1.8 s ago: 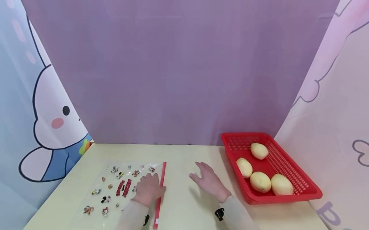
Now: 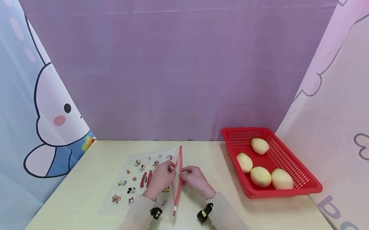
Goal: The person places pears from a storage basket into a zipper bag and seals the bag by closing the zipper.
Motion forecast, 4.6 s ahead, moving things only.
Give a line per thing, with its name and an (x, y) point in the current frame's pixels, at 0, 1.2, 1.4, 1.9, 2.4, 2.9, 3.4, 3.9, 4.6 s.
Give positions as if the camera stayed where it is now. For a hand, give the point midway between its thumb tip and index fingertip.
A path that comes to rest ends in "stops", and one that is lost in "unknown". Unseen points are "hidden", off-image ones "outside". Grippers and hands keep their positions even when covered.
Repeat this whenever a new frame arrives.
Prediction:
clear zipper bag with cartoon print: (144, 181) (164, 171) (172, 169) (178, 164) (178, 164) stops
left hand: (174, 169) (178, 156) (175, 153) (168, 150) (163, 149) (167, 154) (160, 153) (163, 152) (167, 151)
right hand: (178, 174) (188, 162) (191, 161) (196, 159) (203, 157) (205, 156) (207, 152) (210, 151) (204, 148)

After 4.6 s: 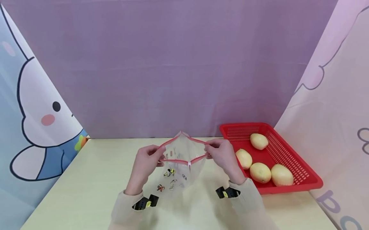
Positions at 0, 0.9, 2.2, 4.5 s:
right hand: (203, 146) (196, 144) (221, 137) (233, 153)

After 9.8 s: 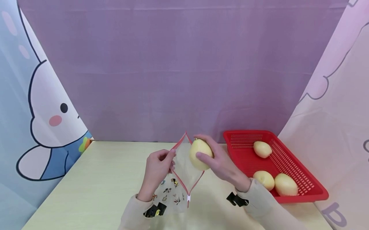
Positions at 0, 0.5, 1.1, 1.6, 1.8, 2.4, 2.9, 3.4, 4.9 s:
pale yellow pear: (201, 154) (195, 157) (176, 186) (183, 187) (180, 187) stops
right hand: (194, 147) (187, 150) (189, 150) (192, 149) (194, 151) (209, 152) (226, 150) (244, 154) (251, 180)

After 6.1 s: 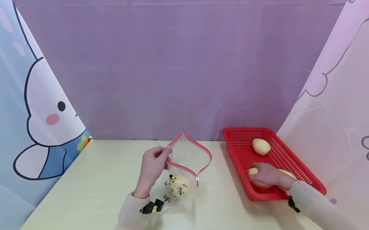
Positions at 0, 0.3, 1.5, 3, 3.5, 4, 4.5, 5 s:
pale yellow pear: (259, 177) (261, 174) (253, 159) (231, 149) (224, 146) (217, 144) (210, 142) (199, 144)
right hand: (247, 176) (247, 173) (243, 158) (222, 146) (216, 142) (210, 141) (202, 140) (191, 142)

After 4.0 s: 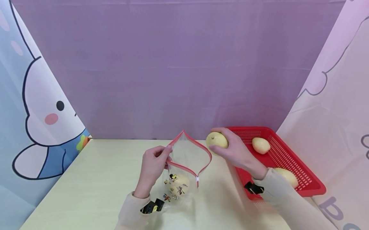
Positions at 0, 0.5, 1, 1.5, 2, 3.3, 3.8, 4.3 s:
pale yellow pear: (217, 143) (210, 142) (199, 144) (195, 146) (180, 165) (173, 170) stops
right hand: (210, 141) (202, 139) (191, 141) (185, 144) (185, 141) (202, 148) (219, 147) (231, 147)

